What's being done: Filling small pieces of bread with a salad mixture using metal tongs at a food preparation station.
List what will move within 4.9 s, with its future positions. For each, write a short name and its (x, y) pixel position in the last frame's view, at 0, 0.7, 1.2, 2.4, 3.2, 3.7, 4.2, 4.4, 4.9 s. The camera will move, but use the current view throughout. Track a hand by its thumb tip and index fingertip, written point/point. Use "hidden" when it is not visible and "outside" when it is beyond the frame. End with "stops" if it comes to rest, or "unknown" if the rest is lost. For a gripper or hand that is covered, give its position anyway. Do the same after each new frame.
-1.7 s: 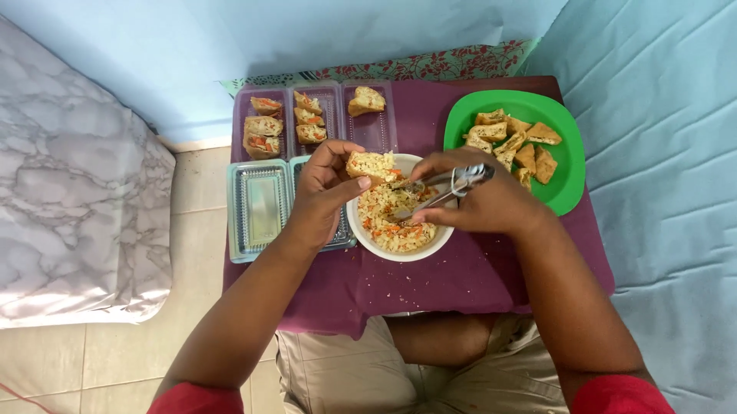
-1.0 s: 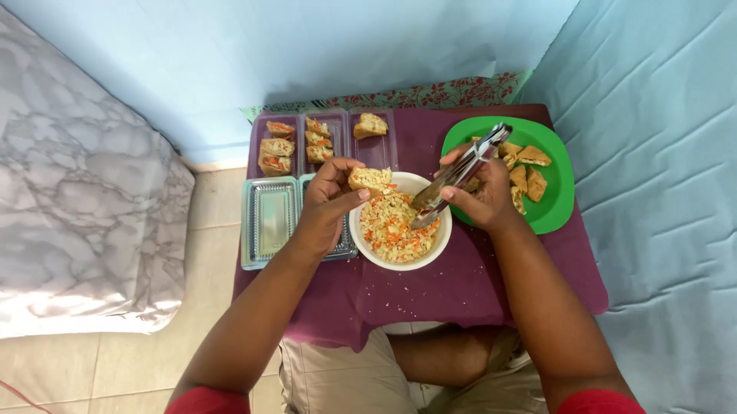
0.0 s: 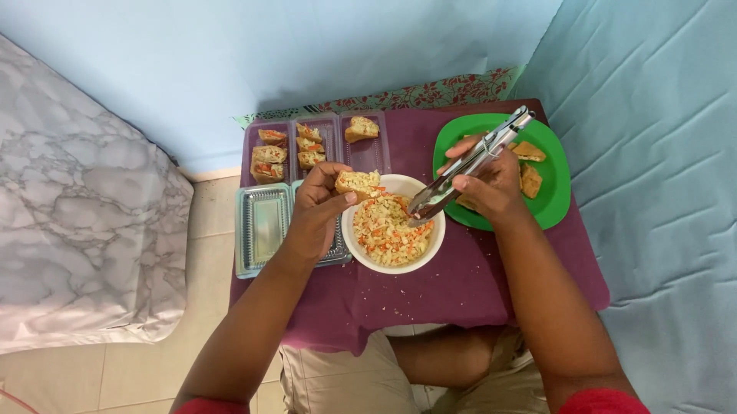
metal tongs: (472, 163) (461, 160) (453, 156) (468, 158) (459, 165) (463, 161) (455, 168) (448, 172) (445, 169)
stuffed piece of golden bread: (358, 184) (357, 184) (358, 185) (373, 191) (375, 199) (378, 204) (375, 204) stops
left hand: (355, 198)/(350, 173) (354, 198)/(348, 172) (354, 199)/(348, 173) (375, 209)/(361, 182) (377, 220)/(359, 196) stops
right hand: (453, 183)/(452, 156) (442, 177)/(441, 150) (440, 167)/(453, 122) (468, 161)/(471, 144) (452, 178)/(458, 152) (464, 169)/(464, 145) (458, 164)/(468, 154) (441, 174)/(454, 163) (437, 168)/(449, 161)

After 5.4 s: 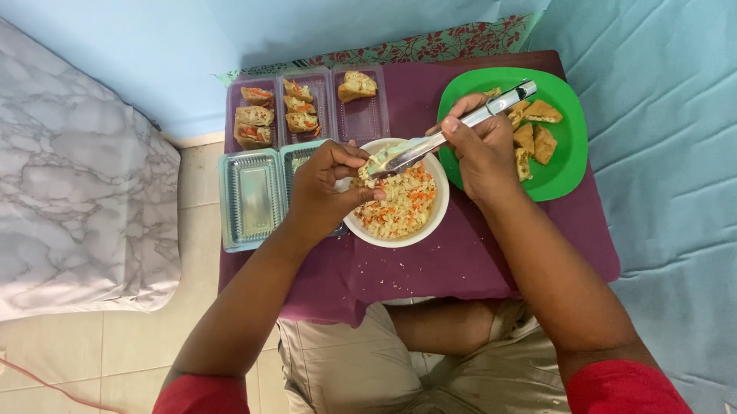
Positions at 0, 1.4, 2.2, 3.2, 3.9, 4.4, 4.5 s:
metal tongs: (453, 129) (453, 132) (457, 136) (459, 134) (456, 137) (480, 123) (481, 123)
right hand: (447, 119)/(456, 116) (448, 125)/(462, 122) (448, 133)/(466, 126) (454, 126)/(470, 123) (436, 140)/(458, 134) (487, 114)/(496, 103) (488, 115)/(499, 103)

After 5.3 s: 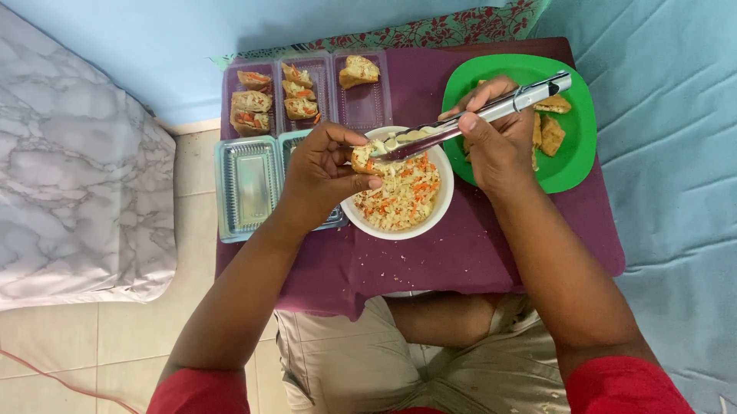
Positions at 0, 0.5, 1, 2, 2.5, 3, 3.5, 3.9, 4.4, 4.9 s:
metal tongs: (472, 117) (488, 118) (483, 123) (490, 112) (481, 116) (481, 116) (490, 119) stops
right hand: (461, 121)/(478, 108) (485, 132)/(499, 104) (465, 144)/(483, 115) (488, 113)/(503, 99) (471, 122)/(485, 108) (475, 114)/(487, 105) (499, 111)/(498, 98) (504, 103)/(499, 88) stops

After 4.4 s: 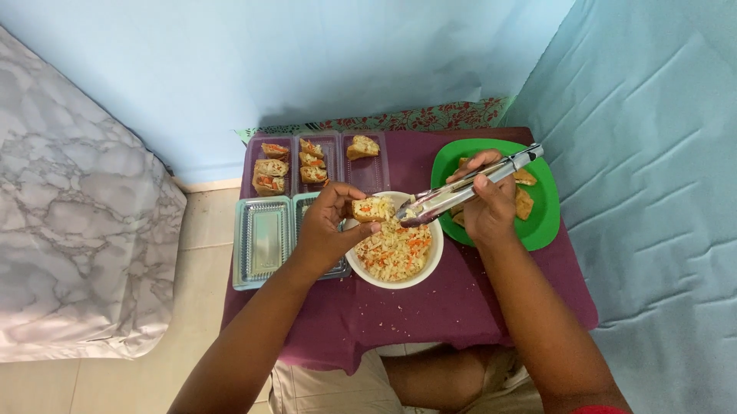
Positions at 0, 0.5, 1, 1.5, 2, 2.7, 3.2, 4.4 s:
right hand: (480, 177)/(478, 166) (479, 178)/(477, 168) (476, 185)/(473, 172) (481, 174)/(481, 161) (466, 185)/(478, 174) (474, 185)/(479, 175) (492, 173)/(497, 168) (481, 176)/(492, 171)

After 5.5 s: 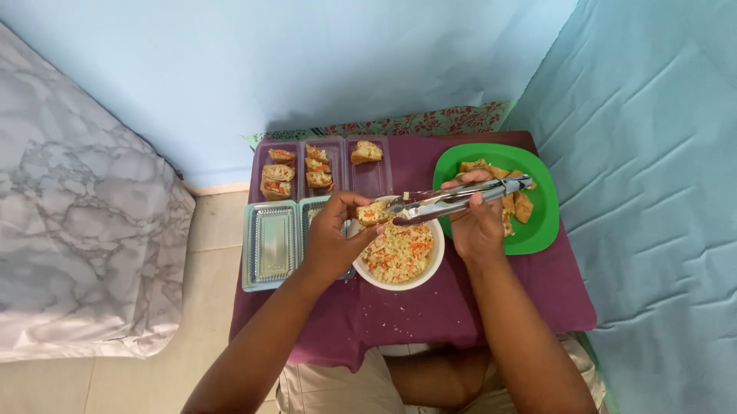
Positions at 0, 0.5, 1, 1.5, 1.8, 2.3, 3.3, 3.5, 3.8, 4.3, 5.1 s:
metal tongs: (463, 199) (451, 202) (430, 210) (459, 188) (459, 190) (455, 188) (440, 174) (444, 174) (460, 166) (435, 186) (437, 175)
stuffed piece of golden bread: (372, 214) (364, 216) (370, 232) (371, 231) (375, 231) (373, 235) (372, 223) (371, 208) (366, 207) (359, 204) (361, 211)
left hand: (381, 230)/(364, 206) (372, 225)/(350, 212) (379, 240)/(353, 230) (379, 238)/(354, 235) (384, 241)/(360, 234) (383, 242)/(359, 236) (381, 229)/(357, 223) (378, 217)/(356, 201) (370, 220)/(351, 201) (367, 220)/(346, 197) (371, 226)/(350, 207)
right hand: (480, 194)/(471, 178) (437, 198)/(453, 181) (401, 224)/(414, 193) (457, 188)/(451, 154) (458, 190)/(451, 154) (454, 189)/(446, 150) (446, 172)/(432, 136) (451, 171)/(435, 136) (471, 158)/(451, 132) (424, 198)/(416, 161) (435, 170)/(436, 166)

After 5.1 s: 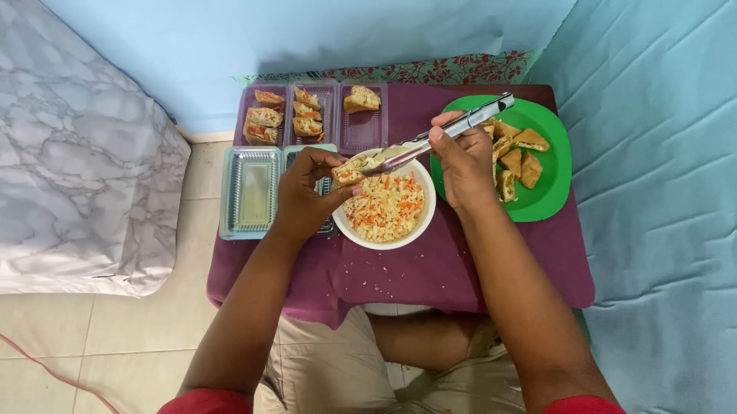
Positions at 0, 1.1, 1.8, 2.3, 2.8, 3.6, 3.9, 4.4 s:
metal tongs: (438, 135) (427, 143) (431, 144) (433, 143) (455, 137) (462, 133) (446, 142) (455, 135)
stuffed piece of golden bread: (349, 171) (350, 175) (351, 175) (348, 177) (345, 171) (352, 173) (359, 180) (361, 181)
right hand: (435, 128)/(438, 124) (408, 147)/(422, 135) (415, 148)/(428, 137) (415, 144)/(427, 137) (433, 133)/(450, 127) (462, 126)/(466, 123) (435, 142)/(440, 131) (455, 131)/(456, 126)

